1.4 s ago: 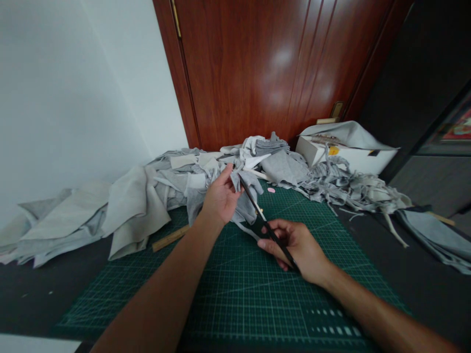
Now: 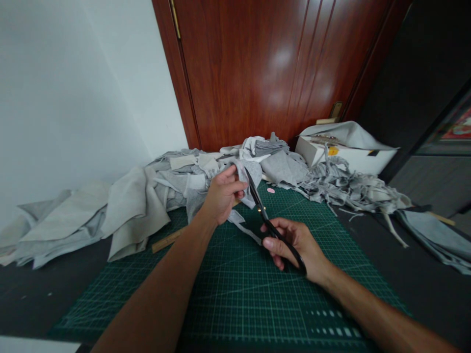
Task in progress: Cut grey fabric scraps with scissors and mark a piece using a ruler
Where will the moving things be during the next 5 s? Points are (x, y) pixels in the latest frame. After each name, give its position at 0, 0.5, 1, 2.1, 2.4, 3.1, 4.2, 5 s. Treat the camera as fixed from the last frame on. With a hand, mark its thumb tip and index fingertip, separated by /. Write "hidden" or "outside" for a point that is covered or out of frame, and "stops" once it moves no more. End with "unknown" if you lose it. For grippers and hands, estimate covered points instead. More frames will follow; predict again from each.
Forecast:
grey fabric piece: (249, 180) (253, 182) (253, 182) (251, 183) (246, 185) (248, 185) (258, 182) (263, 183)
left hand: (254, 185)/(253, 171) (259, 194)/(256, 179) (258, 192)/(254, 176) (249, 176)/(246, 177) (241, 168)/(239, 176) (240, 177)/(233, 170) (255, 191)/(248, 160) (259, 194)/(252, 162)
right hand: (257, 248)/(263, 235) (258, 243)/(265, 233) (259, 242)/(265, 235) (255, 245)/(264, 237) (251, 248)/(262, 239) (252, 247)/(261, 238) (259, 242)/(264, 233) (262, 234)/(266, 234)

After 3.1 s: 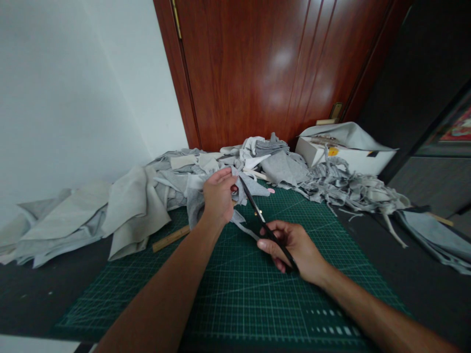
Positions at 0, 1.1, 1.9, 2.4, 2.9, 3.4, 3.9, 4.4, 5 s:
grey fabric piece: (248, 185) (259, 182) (263, 183) (263, 184) (261, 182) (269, 199) (259, 199) (252, 200) (264, 200)
left hand: (240, 177)/(234, 170) (255, 191)/(248, 160) (259, 194)/(253, 162) (257, 193)/(252, 160) (258, 193)/(251, 161) (244, 170)/(246, 173) (239, 173)/(238, 174) (239, 169)/(240, 171) (249, 173)/(245, 175)
right hand: (252, 247)/(262, 238) (259, 241)/(264, 232) (262, 233)/(266, 234) (263, 231)/(266, 235) (261, 232)/(264, 233) (253, 243)/(261, 238) (250, 252)/(261, 243) (251, 251)/(260, 242) (258, 240)/(262, 237)

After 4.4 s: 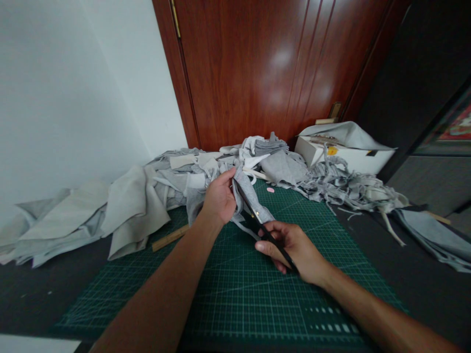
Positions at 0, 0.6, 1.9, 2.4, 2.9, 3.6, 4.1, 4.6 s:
black scissors: (259, 222) (264, 217) (266, 213) stops
grey fabric piece: (252, 199) (264, 199) (267, 189) (272, 185) (274, 192) (274, 191) stops
left hand: (239, 169)/(240, 170) (248, 172)/(245, 174) (251, 179)/(248, 184) (246, 179)/(245, 183) (256, 182)/(251, 188) stops
right hand: (251, 249)/(260, 241) (258, 239)/(262, 236) (267, 230)/(265, 233) (267, 233)/(263, 233) (267, 229)/(265, 229) (269, 227)/(266, 230) (265, 230)/(267, 233) (261, 232)/(267, 233)

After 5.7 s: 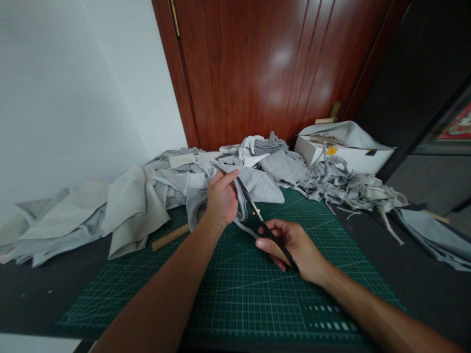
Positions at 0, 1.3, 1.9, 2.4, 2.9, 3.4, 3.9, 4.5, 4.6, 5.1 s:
grey fabric piece: (258, 185) (249, 193) (251, 189) (260, 195) (260, 196) (261, 196) stops
thin grey fabric strip: hidden (243, 219) (244, 217) (248, 218) (248, 218) (249, 217) (248, 217) (247, 218) (247, 217) (250, 212)
left hand: (243, 170)/(236, 172) (243, 173)/(236, 177) (247, 182)/(244, 168) (255, 188)/(254, 175) (254, 188)/(254, 175) (255, 181)/(251, 175) (243, 170)/(240, 177) (248, 178)/(244, 175) (250, 180)/(246, 176) (248, 184)/(248, 181)
right hand: (253, 243)/(260, 237) (252, 241)/(261, 236) (253, 241)/(263, 234) (258, 236)/(264, 233) (259, 234)/(263, 234) (256, 233)/(263, 233) (253, 239)/(260, 234) stops

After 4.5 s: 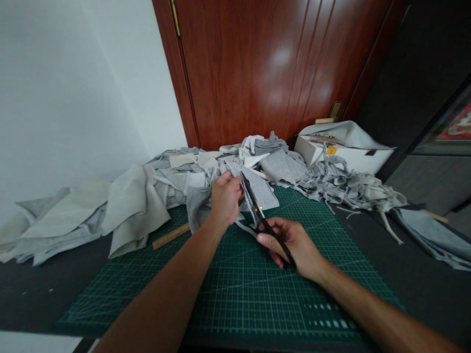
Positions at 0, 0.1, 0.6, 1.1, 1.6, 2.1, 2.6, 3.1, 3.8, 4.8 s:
grey fabric piece: (259, 191) (259, 191) (263, 191) (263, 191) (262, 192) (262, 192) (263, 193) (262, 191) (263, 193) (268, 194)
left hand: (248, 178)/(244, 174) (250, 179)/(246, 175) (248, 183)/(249, 180) (249, 185)/(249, 183) (250, 171)/(246, 178) (245, 176)/(241, 182) (244, 183)/(239, 189) (250, 174)/(249, 173) (247, 177)/(238, 172) (250, 187)/(246, 180)

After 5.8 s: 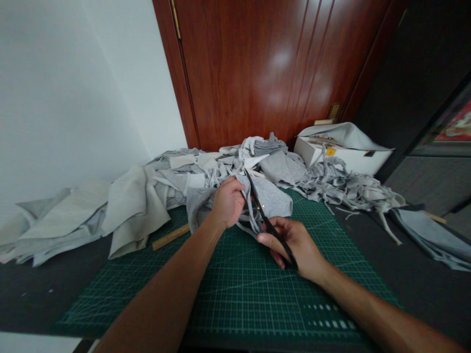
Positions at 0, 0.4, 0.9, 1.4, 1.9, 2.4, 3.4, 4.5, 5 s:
black scissors: (264, 216) (270, 204) (317, 192) (322, 187) (333, 178) (342, 180) (339, 185) (283, 205) (268, 218)
grey fabric piece: (271, 198) (266, 204) (266, 210) (288, 175) (290, 201) (294, 205) (290, 203) (264, 189) (233, 167)
thin grey fabric strip: (249, 211) (240, 209) (253, 227) stops
left hand: (248, 186)/(245, 182) (231, 180)/(222, 175) (265, 201)/(256, 188) (284, 162)/(277, 164) (273, 200)/(273, 188) (270, 206)/(270, 196) (267, 206)/(260, 203) (254, 187)/(250, 182) (236, 174)/(229, 163)
right hand: (254, 238)/(263, 236) (266, 230)/(269, 226) (300, 190)/(308, 204) (317, 180)/(309, 197) (313, 190)/(322, 190) (319, 187)/(329, 188) (319, 189)/(328, 193) (300, 215)/(276, 227) (282, 240)/(270, 244)

